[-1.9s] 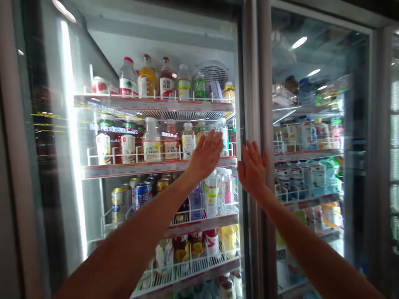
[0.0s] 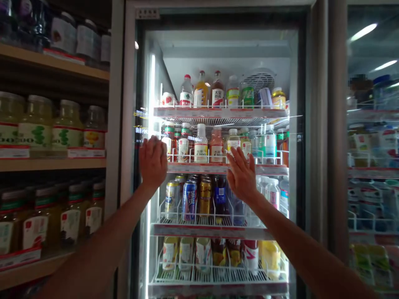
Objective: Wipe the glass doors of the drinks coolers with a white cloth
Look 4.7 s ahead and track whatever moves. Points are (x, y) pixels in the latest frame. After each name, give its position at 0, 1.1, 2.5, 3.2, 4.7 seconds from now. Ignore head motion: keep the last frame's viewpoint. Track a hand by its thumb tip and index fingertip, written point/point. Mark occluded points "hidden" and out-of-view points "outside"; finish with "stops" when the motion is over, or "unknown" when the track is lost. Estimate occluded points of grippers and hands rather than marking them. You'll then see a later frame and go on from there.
left hand: (169, 156)/(169, 142) (238, 178)/(248, 170) (271, 175)/(281, 169) (219, 182)/(231, 178) (191, 193)/(196, 181)
right hand: (229, 169)/(226, 152) (264, 171)/(261, 155) (310, 175)/(311, 156) (256, 168)/(256, 150) (243, 178)/(241, 161)

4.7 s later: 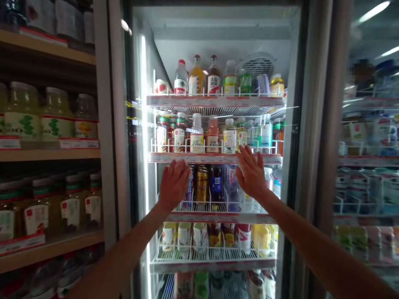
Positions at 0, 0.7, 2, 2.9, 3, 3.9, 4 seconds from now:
left hand: (186, 182)/(191, 170) (235, 168)/(241, 156) (262, 153)/(268, 143) (166, 118)/(161, 108) (189, 126)/(187, 113) (234, 109)/(232, 98) (248, 117)/(249, 106)
right hand: (237, 167)/(235, 150) (273, 175)/(271, 158) (294, 172)/(299, 153) (244, 158)/(244, 140) (242, 156)/(242, 138) (286, 139)/(291, 119) (290, 139)/(296, 120)

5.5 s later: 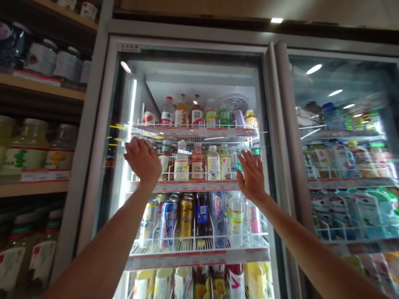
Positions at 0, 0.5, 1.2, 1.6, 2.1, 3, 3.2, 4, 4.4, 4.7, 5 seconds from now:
white cloth: hidden (113, 160) (115, 181) hidden hidden hidden hidden (243, 209) (241, 178) (251, 179) (256, 200)
left hand: (155, 147)/(150, 138) (139, 165)/(137, 154) (133, 183)/(127, 170) (161, 215)/(168, 201) (170, 243)/(181, 231) (183, 241)/(189, 228) (202, 238)/(211, 226) (243, 216)/(246, 198) (218, 235)/(214, 214) unknown
right hand: (238, 169)/(237, 153) (223, 175)/(221, 159) (217, 187)/(212, 171) (208, 195)/(203, 178) (215, 209)/(210, 192) (232, 222)/(227, 203) (237, 225)/(231, 207) (248, 226)/(245, 207) (248, 184)/(242, 174) (263, 189)/(252, 175) unknown

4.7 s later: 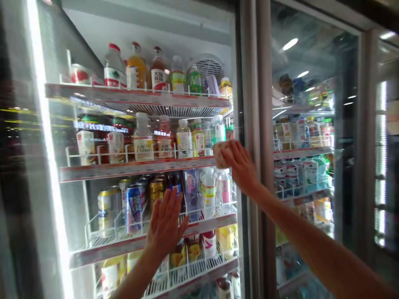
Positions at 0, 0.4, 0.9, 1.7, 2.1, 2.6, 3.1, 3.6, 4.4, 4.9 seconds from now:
white cloth: (222, 154) (226, 174) (231, 202) (181, 223) (186, 216) (199, 212) (208, 215) (211, 216) (217, 217) (237, 216)

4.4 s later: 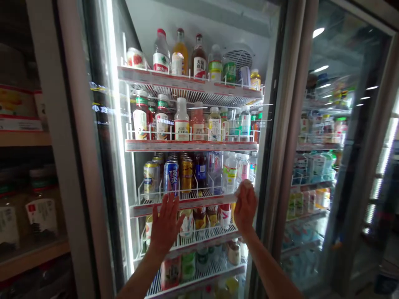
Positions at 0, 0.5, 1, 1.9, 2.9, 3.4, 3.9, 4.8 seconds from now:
white cloth: (246, 188) (260, 189) (236, 187) (193, 190) (113, 232) (149, 163) (223, 147) (234, 172)
left hand: (182, 212)/(178, 198) (180, 214)/(178, 199) (181, 214)/(179, 199) (154, 220)/(143, 205) (102, 245)/(87, 230) (123, 213)/(106, 198) (166, 180)/(154, 163) unknown
right hand: (236, 198)/(238, 185) (251, 195)/(257, 182) (228, 198)/(231, 185) (196, 204)/(188, 191) (124, 234)/(106, 230) (153, 181)/(138, 171) (215, 163)/(214, 148) (231, 184)/(230, 170)

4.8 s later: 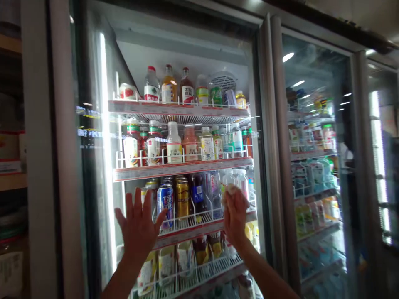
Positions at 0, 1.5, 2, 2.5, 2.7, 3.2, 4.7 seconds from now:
white cloth: (232, 194) (236, 175) (226, 183) (200, 220) (215, 189) (192, 195) (153, 189)
right hand: (230, 207)/(228, 192) (227, 187)/(229, 173) (217, 200)/(217, 184) (206, 233)/(196, 221) (209, 207)/(205, 193) (200, 215)/(196, 199) (238, 182)/(237, 169)

